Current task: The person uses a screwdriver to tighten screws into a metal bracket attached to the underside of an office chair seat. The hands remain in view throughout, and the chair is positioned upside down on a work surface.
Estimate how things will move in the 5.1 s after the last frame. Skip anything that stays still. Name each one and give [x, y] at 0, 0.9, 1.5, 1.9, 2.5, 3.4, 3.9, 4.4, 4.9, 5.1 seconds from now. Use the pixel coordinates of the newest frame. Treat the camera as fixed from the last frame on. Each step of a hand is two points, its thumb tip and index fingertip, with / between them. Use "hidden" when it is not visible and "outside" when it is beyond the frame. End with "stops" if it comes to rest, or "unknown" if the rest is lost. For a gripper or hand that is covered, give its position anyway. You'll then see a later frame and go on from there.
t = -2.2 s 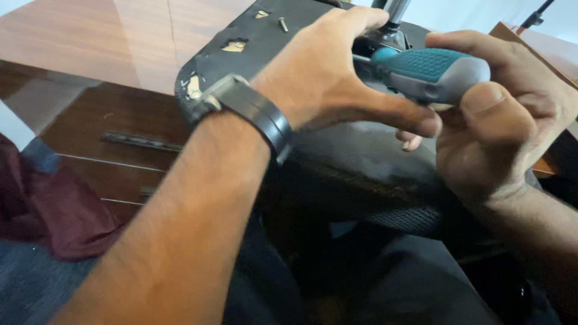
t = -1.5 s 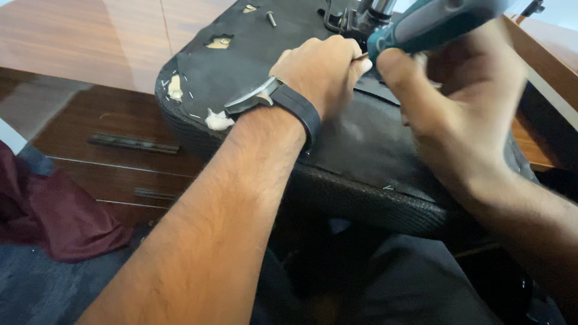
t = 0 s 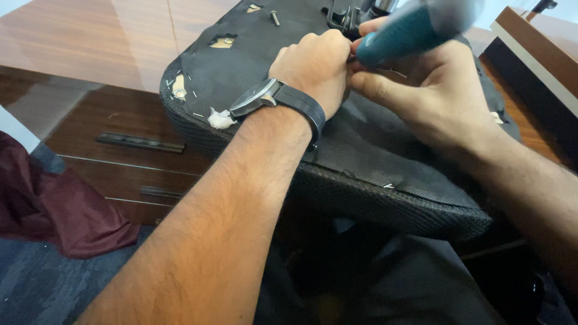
teal and grey screwdriver: [390, 43] [398, 57] [399, 46] [399, 54] [415, 48] [485, 34] [448, 53] [420, 63] [439, 86] [418, 85]
left hand: [346, 72]/[340, 59] [347, 69]/[351, 64] [350, 68]/[353, 61] [343, 65]/[338, 50] [348, 69]/[348, 62] [371, 89]/[365, 61] [393, 80]/[394, 74] [386, 83]/[390, 81] [389, 86]/[395, 80] [384, 87]/[403, 81]
right hand: [360, 84]/[359, 40] [353, 72]/[354, 66] [363, 71]/[363, 61] [362, 76]/[361, 68] [361, 66]/[363, 64] [437, 57]/[433, 57] [406, 76]/[404, 69] [396, 85]/[392, 83] [395, 96]/[395, 75] [401, 99]/[397, 81]

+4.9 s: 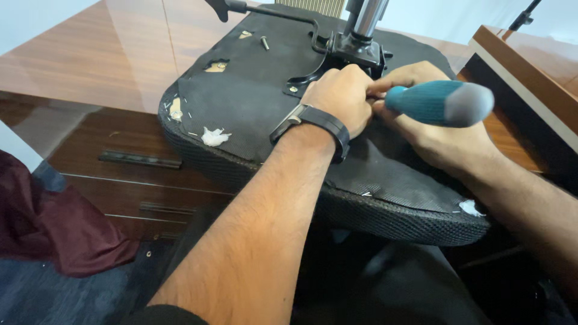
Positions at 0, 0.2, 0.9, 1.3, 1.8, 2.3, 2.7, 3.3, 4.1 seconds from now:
teal and grey screwdriver: [415, 101] [397, 100] [385, 115] [390, 118] [385, 120] [386, 116] [437, 76] [473, 30] [452, 47]
left hand: [372, 101]/[378, 95] [367, 102]/[385, 95] [374, 109]/[383, 104] [374, 106]/[379, 107] [382, 110]/[380, 105] [381, 107]/[381, 104] [380, 89]/[381, 63] [402, 116]/[402, 85] [396, 104]/[402, 103]
right hand: [377, 111]/[376, 91] [382, 113]/[378, 96] [377, 120]/[376, 105] [375, 125]/[370, 105] [373, 126]/[368, 107] [376, 124]/[370, 108] [403, 84]/[402, 84] [445, 53]/[438, 64] [422, 83]/[414, 70]

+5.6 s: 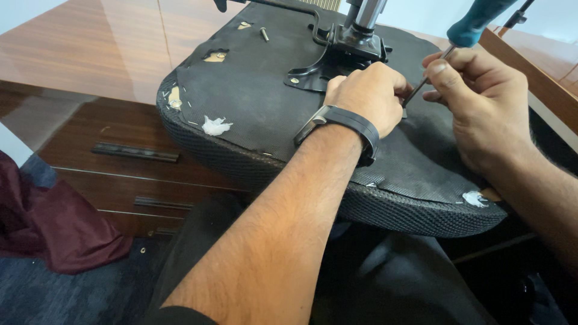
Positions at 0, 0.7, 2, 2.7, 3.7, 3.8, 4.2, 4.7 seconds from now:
teal and grey screwdriver: [466, 32] [459, 40] [475, 50] [454, 44] [473, 44] [469, 44] [474, 37] [459, 39]
left hand: [400, 102]/[411, 98] [409, 99]/[415, 99] [415, 101]/[414, 105] [405, 100]/[413, 97] [411, 101]/[410, 100] [411, 102]/[407, 100] [397, 111]/[411, 100] [402, 108]/[408, 95]
right hand: [437, 69]/[429, 72] [426, 80]/[418, 77] [422, 77]/[432, 86] [427, 78]/[414, 74] [442, 74]/[435, 71] [444, 73]/[447, 65] [458, 66]/[437, 62] [439, 62]/[429, 63]

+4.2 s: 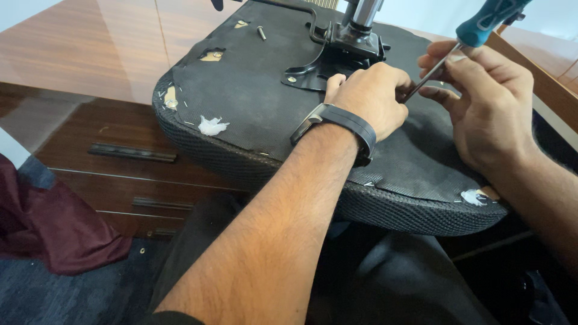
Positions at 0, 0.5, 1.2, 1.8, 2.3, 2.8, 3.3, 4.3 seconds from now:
teal and grey screwdriver: [474, 31] [459, 33] [466, 42] [449, 44] [431, 51] [450, 47] [486, 27] [471, 30]
left hand: [396, 108]/[410, 96] [401, 105]/[407, 92] [412, 100]/[407, 99] [408, 101]/[411, 99] [412, 99]/[405, 102] [413, 105]/[404, 96] [394, 107]/[406, 87] [406, 113]/[408, 96]
right hand: [458, 61]/[437, 57] [438, 58]/[428, 59] [435, 64]/[427, 66] [428, 68]/[428, 62] [424, 81]/[417, 75] [424, 75]/[422, 68] [455, 53]/[438, 50] [442, 58]/[441, 47]

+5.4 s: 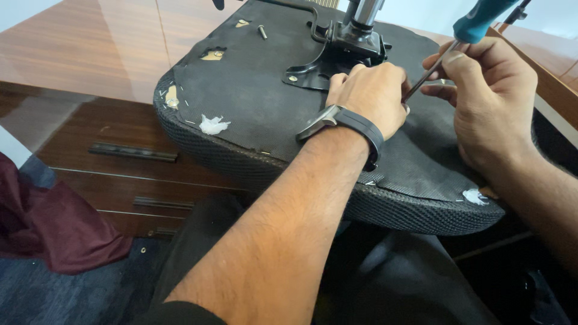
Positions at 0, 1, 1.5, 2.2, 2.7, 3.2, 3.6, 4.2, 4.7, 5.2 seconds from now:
teal and grey screwdriver: [471, 28] [478, 27] [474, 28] [477, 32] [474, 24] [474, 24] [472, 29] [465, 24] [469, 25] [491, 35]
left hand: [406, 108]/[402, 102] [409, 112]/[388, 96] [407, 115]/[395, 103] [405, 111]/[400, 103] [400, 107]/[390, 103] [399, 110]/[393, 103] [400, 109]/[396, 92] [399, 109]/[395, 103] [412, 94]/[398, 82] [413, 100]/[402, 95]
right hand: [453, 55]/[443, 58] [463, 54]/[442, 55] [445, 56]/[444, 52] [444, 59]/[432, 55] [453, 55]/[435, 53] [448, 58]/[436, 52] [441, 66]/[445, 63] [437, 61]/[422, 58] [434, 64]/[439, 62] [445, 69]/[435, 70]

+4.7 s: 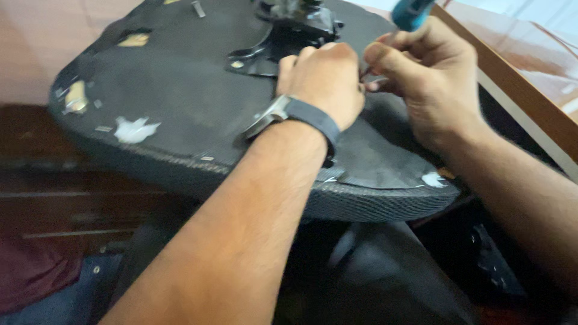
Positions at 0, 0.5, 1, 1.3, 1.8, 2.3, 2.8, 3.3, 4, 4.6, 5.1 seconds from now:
teal and grey screwdriver: [409, 15] [429, 26] [427, 24] [433, 15] [430, 21] [423, 3] [428, 11] [422, 10] [414, 9] [411, 6] [420, 10]
left hand: [362, 86]/[348, 74] [364, 93]/[353, 88] [374, 93]/[359, 81] [367, 92]/[357, 81] [371, 94]/[355, 79] [364, 96]/[355, 90] [364, 105]/[351, 92] [364, 102]/[350, 93] [360, 102]/[350, 91] [352, 100]/[351, 93] [351, 96]/[354, 94]
right hand: [379, 55]/[383, 53] [389, 61]/[381, 61] [393, 67]/[382, 56] [395, 67]/[382, 55] [392, 63]/[390, 57] [397, 53]/[376, 51] [397, 56]/[394, 52] [395, 57]/[379, 47] [383, 53]/[381, 56] [384, 52]/[381, 56] [394, 53]/[376, 54]

